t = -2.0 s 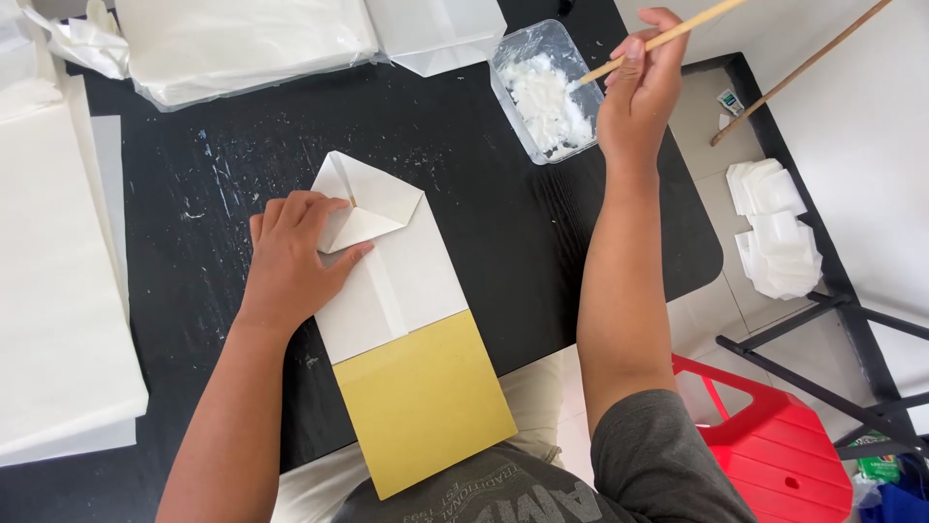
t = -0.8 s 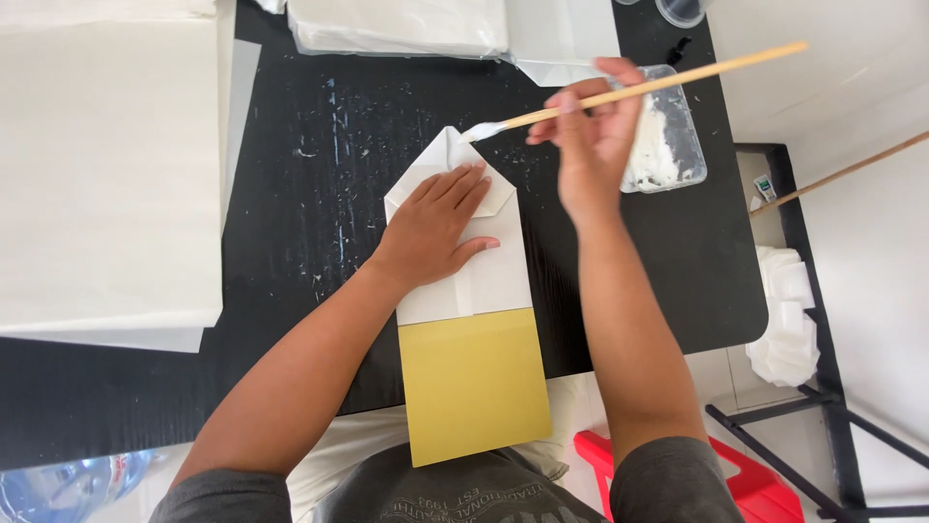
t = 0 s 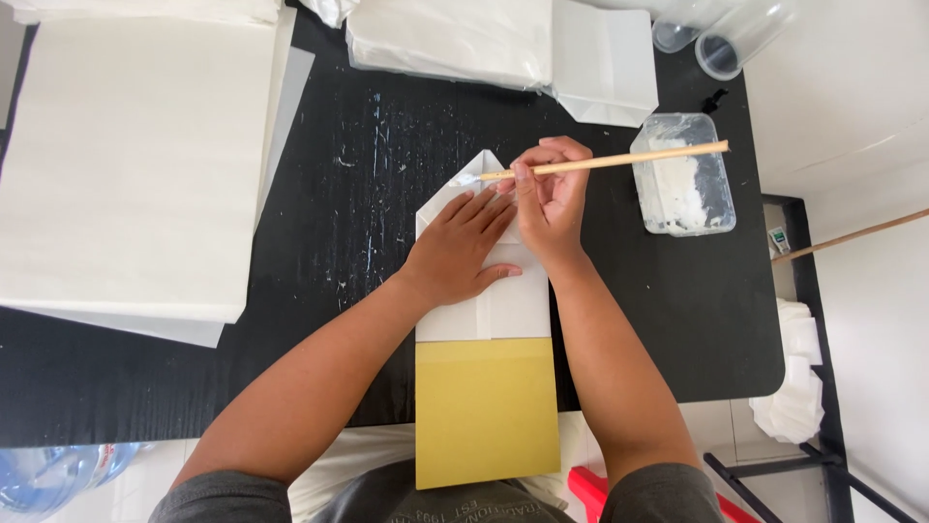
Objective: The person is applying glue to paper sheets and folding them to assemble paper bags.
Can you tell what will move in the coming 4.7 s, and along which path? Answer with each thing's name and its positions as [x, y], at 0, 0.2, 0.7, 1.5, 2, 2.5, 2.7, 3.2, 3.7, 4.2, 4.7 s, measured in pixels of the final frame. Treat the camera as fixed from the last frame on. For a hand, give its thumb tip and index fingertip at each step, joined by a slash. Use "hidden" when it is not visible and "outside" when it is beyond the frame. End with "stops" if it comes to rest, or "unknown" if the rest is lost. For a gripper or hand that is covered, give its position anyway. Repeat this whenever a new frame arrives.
wooden glue brush: [592, 163] [588, 164] [605, 171] [611, 173] [612, 170] [600, 168] [600, 167] [607, 176] [603, 178] [585, 185] [578, 181]
right hand: [521, 169]/[546, 144] [518, 169]/[542, 143] [532, 166]/[558, 144] [540, 166]/[561, 142] [544, 166]/[565, 144] [531, 169]/[551, 147] [539, 161]/[556, 143] [541, 165]/[560, 144] [533, 170]/[554, 146] [527, 170]/[544, 142] [523, 172]/[534, 144]

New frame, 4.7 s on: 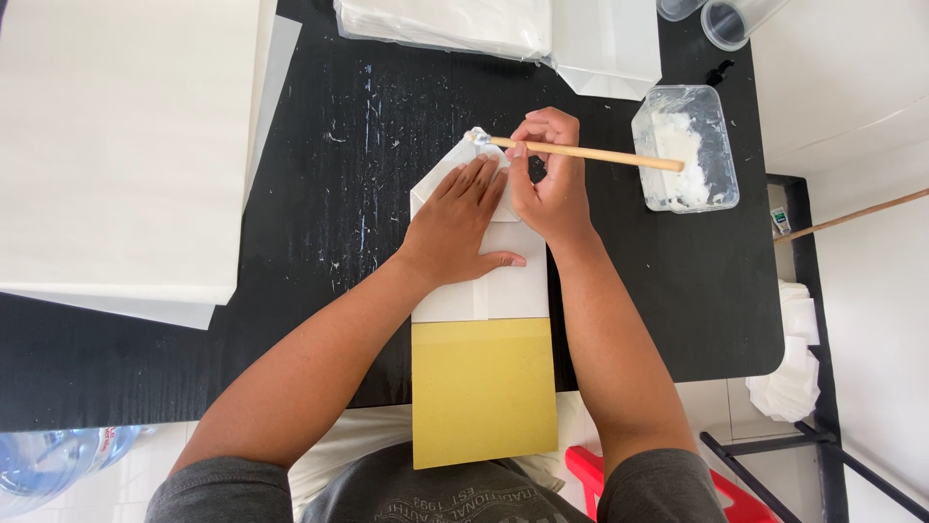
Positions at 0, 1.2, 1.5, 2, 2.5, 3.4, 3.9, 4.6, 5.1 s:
wooden glue brush: [578, 153] [620, 125] [620, 119] [618, 109] [609, 136] [641, 137] [610, 131] [646, 120] [634, 109]
left hand: [530, 263]/[506, 174] [524, 264]/[504, 171] [522, 255]/[505, 173] [509, 225]/[507, 180] stops
right hand: [520, 144]/[532, 114] [552, 127]/[563, 109] [548, 122]/[559, 108] [551, 129]/[560, 99] [543, 146]/[553, 105] [567, 129]/[582, 109] [535, 129]/[547, 113] [578, 115]/[587, 107] [562, 120]/[572, 106]

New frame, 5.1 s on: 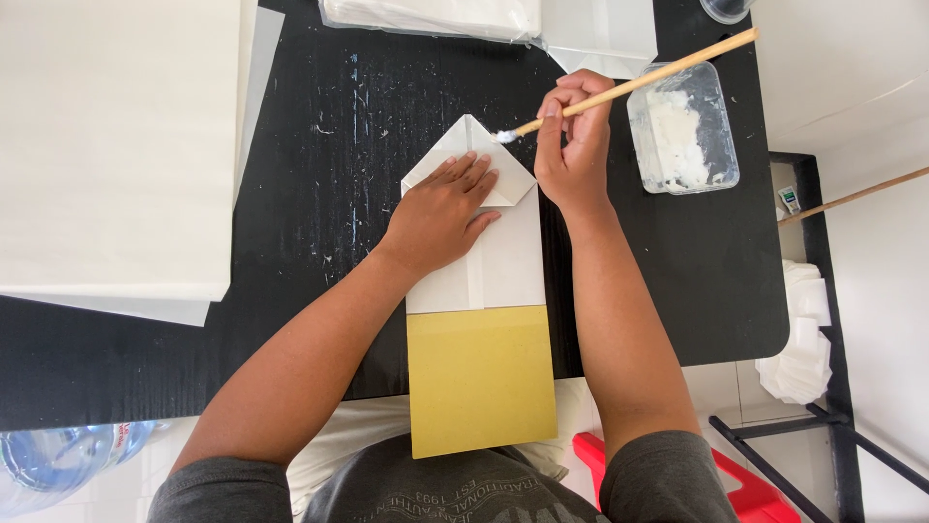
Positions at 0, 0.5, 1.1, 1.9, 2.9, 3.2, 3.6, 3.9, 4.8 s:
wooden glue brush: [624, 87] [625, 109] [593, 139] [588, 118] [616, 127] [593, 120] [584, 112] [597, 119] [658, 98]
right hand: [551, 102]/[560, 87] [559, 125]/[568, 92] [529, 133]/[529, 110] [524, 115]/[530, 100] [553, 109]/[563, 94] [529, 116]/[535, 102] [516, 121]/[524, 109] [535, 109]/[542, 98] [643, 84]/[645, 47]

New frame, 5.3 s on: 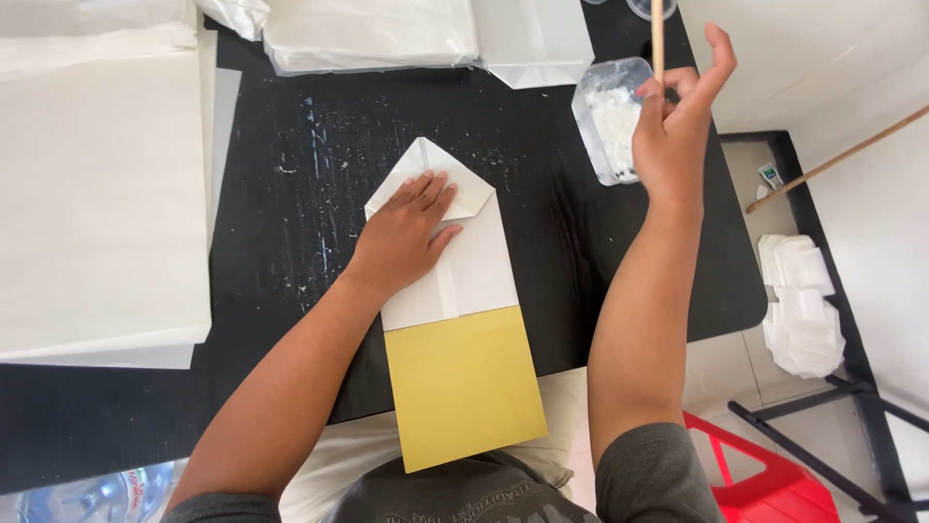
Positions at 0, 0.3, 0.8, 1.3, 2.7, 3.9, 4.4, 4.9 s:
wooden glue brush: [658, 51] [674, 71] [635, 92] [634, 97] [640, 113] stops
left hand: [457, 228]/[454, 186] [452, 229]/[457, 185] [452, 219]/[455, 188] [431, 182]/[404, 125] [442, 182]/[437, 121] [425, 171]/[432, 127] [428, 222]/[418, 167] [428, 228]/[418, 187]
right hand: [660, 83]/[705, 28] [677, 102]/[677, 75] [643, 117]/[647, 75] [626, 110]/[625, 81] [450, 213]/[468, 154] [448, 215]/[464, 158] [450, 212]/[451, 169] [447, 212]/[445, 184]

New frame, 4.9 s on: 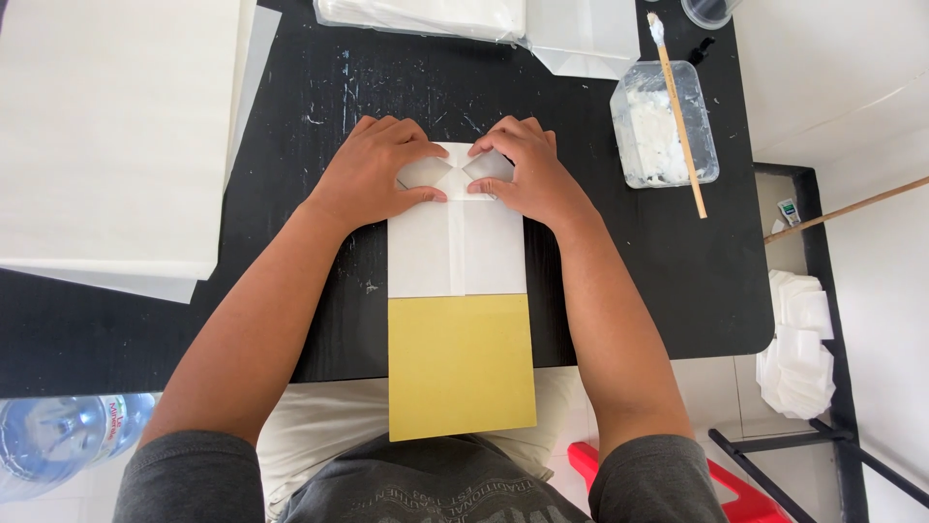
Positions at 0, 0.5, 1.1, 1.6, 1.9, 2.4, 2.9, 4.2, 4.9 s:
white paper bag with yellow card insert: [457, 289] [457, 288] [458, 289] [456, 289] [456, 283] [462, 268] [448, 254] stops
left hand: [446, 200]/[443, 157] [448, 199]/[448, 166] [450, 196]/[445, 179] [441, 199]/[434, 164] [442, 195]/[441, 154] [436, 185]/[428, 140] [441, 164]/[452, 133] [440, 169]/[441, 130] [444, 180]/[435, 125]
right hand: [468, 188]/[470, 159] [464, 190]/[466, 171] [464, 191]/[464, 180] [466, 184]/[467, 162] [454, 203]/[458, 145] [448, 188]/[463, 149] [450, 167]/[453, 143] [451, 163]/[459, 142] [454, 164]/[467, 137]

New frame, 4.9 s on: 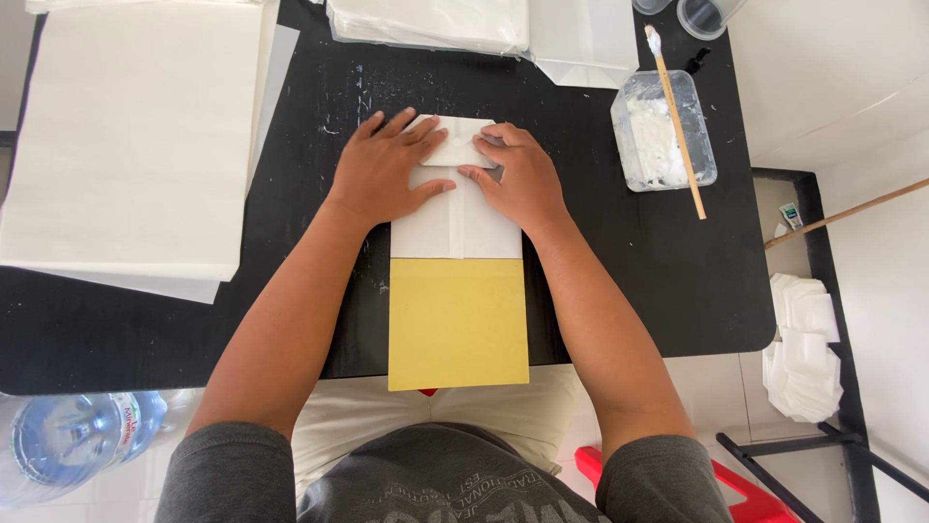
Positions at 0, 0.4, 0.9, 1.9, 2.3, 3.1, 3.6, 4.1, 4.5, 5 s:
white paper bag with yellow card insert: [457, 251] [456, 253] [456, 250] [455, 250] [456, 251] [457, 250] [456, 251] [453, 254] [442, 284] [454, 156]
left hand: [452, 184]/[444, 133] [451, 180]/[447, 138] [452, 180]/[448, 142] [453, 176]/[443, 121] [452, 180]/[443, 124] [438, 169]/[436, 134] [426, 167]/[419, 108] [430, 133]/[408, 86] [443, 138]/[431, 97] [427, 126]/[435, 105]
right hand: [463, 169]/[475, 143] [470, 172]/[467, 147] [472, 169]/[471, 151] [472, 171]/[469, 130] [469, 175]/[470, 124] [472, 166]/[467, 136] [468, 178]/[486, 116] [484, 143]/[501, 96] [469, 158]/[470, 128] [616, 86]/[617, 70]

